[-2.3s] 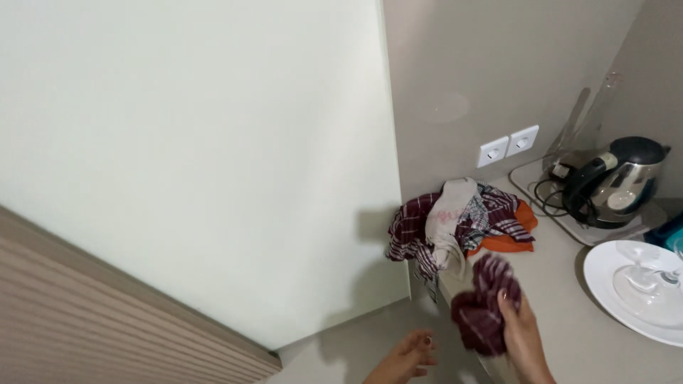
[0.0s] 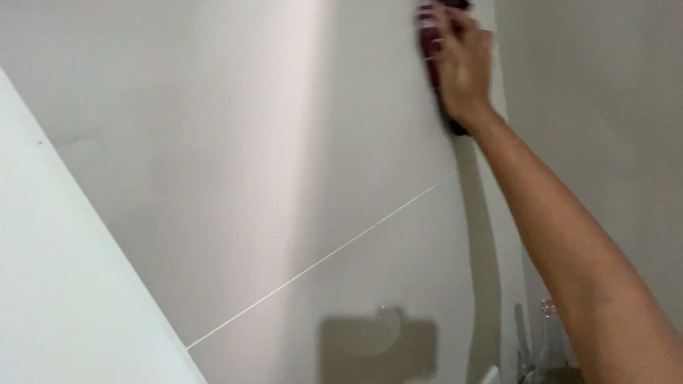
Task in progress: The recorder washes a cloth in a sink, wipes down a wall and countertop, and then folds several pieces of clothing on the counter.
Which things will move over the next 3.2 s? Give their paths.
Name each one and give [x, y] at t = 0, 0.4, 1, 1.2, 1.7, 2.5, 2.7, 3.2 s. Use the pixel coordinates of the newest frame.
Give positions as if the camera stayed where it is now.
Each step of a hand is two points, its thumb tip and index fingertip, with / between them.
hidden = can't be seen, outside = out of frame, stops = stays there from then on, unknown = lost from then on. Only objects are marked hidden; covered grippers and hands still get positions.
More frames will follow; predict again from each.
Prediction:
small maroon striped rag: [440, 53] [402, 109] [306, 195] outside outside outside outside outside
right hand: [443, 49]/[437, 19] [403, 158]/[399, 125] [321, 253]/[312, 220] outside outside/[492, 376] outside outside outside

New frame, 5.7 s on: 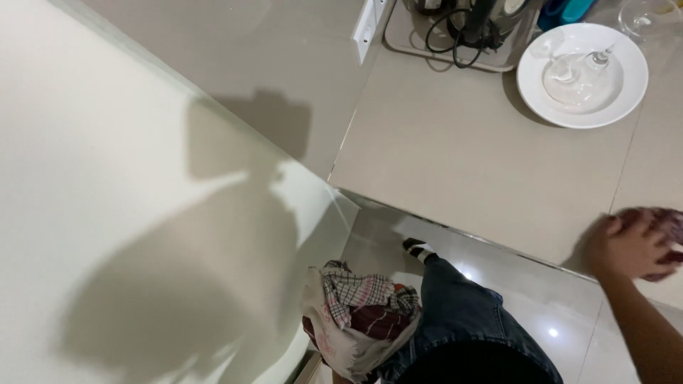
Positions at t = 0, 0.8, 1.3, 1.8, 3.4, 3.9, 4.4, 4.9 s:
small maroon striped rag: [653, 237] [626, 212] [623, 190] outside stops
large maroon checked cloth: hidden hidden [470, 304] [611, 243] outside outside [648, 155] [437, 159]
beige towel with red print: hidden hidden [440, 318] [596, 215] outside hidden hidden hidden
small pink and grey plaid cloth: hidden hidden [482, 266] [680, 205] outside hidden hidden hidden
right hand: [615, 220]/[654, 211] [591, 229]/[611, 207] [606, 215]/[621, 190] [659, 248]/[637, 243] outside outside unknown

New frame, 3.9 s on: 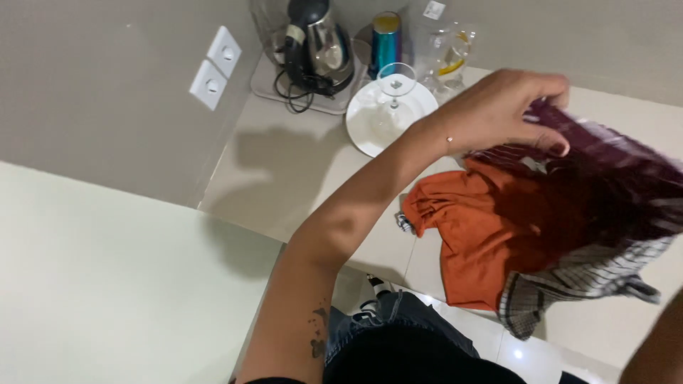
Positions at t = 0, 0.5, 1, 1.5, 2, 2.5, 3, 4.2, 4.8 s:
large maroon checked cloth: [603, 176] [393, 183] [270, 187] [330, 210] stops
orange shirt: [491, 229] [491, 229] [491, 229] [469, 229] [437, 234] [387, 241] [229, 220] [277, 175] [277, 175]
black and white checked cloth: [576, 279] [576, 279] [576, 279] [576, 279] [576, 279] [576, 279] [576, 279] [494, 236] [499, 235]

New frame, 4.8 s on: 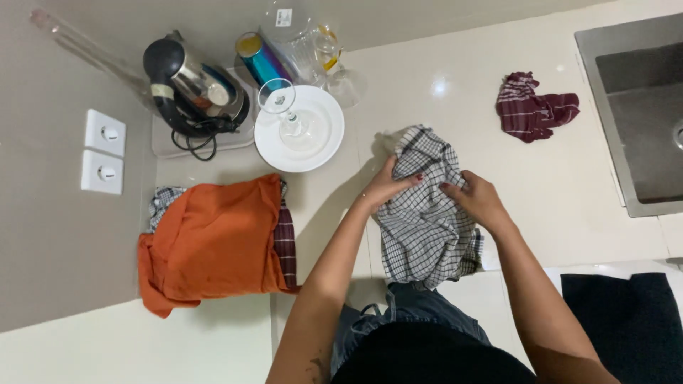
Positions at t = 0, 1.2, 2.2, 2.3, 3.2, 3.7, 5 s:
black and white checked cloth: [425, 208] [177, 314] [205, 218] stops
beige towel with red print: hidden [334, 237] [323, 223] [315, 236] [75, 372] [209, 272] [213, 246]
small pink and grey plaid cloth: hidden [323, 235] [312, 235] [300, 250] outside [174, 273] [165, 311]
left hand: [419, 180]/[400, 156] [102, 277]/[73, 253] [335, 237]/[326, 216] [324, 231]/[325, 219] [35, 314]/[15, 299] [211, 275]/[189, 260] [143, 291]/[141, 283]
right hand: [449, 179]/[457, 175] [221, 268]/[228, 255] [355, 213]/[376, 196] [349, 212]/[353, 203] [230, 305]/[227, 286] [272, 261]/[273, 252] [193, 287]/[190, 261]

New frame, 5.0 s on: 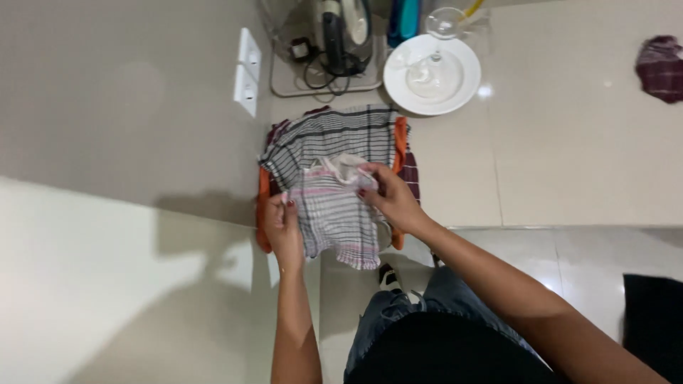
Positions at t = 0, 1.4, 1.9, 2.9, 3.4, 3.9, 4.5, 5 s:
small maroon striped rag: [662, 69] [556, 130] [468, 152] [543, 176] [591, 177] outside outside outside
small pink and grey plaid cloth: [336, 219] [340, 200] [340, 200] [340, 200] hidden hidden hidden hidden
left hand: [294, 206]/[288, 200] [400, 191]/[389, 176] [405, 184]/[384, 170] [392, 177]/[374, 162] unknown
right hand: [365, 198]/[361, 172] [521, 169]/[519, 154] [440, 176]/[442, 155] [505, 203]/[516, 184] [531, 199]/[550, 181] outside outside outside

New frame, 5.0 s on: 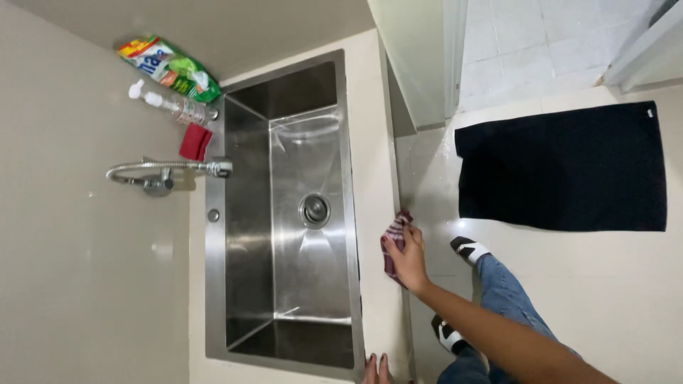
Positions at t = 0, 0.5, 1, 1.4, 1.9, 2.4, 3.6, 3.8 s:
small maroon striped rag: [396, 245] [382, 81] [393, 98] [386, 74] [389, 128] [395, 159] [400, 162] [403, 204]
left hand: [410, 375]/[382, 341] [397, 214]/[369, 191] [397, 214]/[369, 192] [396, 222]/[369, 200] [396, 209]/[369, 187] [385, 162]/[374, 146] stops
right hand: [386, 242]/[404, 229] [370, 72]/[388, 65] [393, 77]/[393, 82] [387, 57]/[384, 62] [395, 114]/[395, 102] [398, 152]/[397, 138] [398, 155]/[400, 150] [403, 193]/[401, 182]

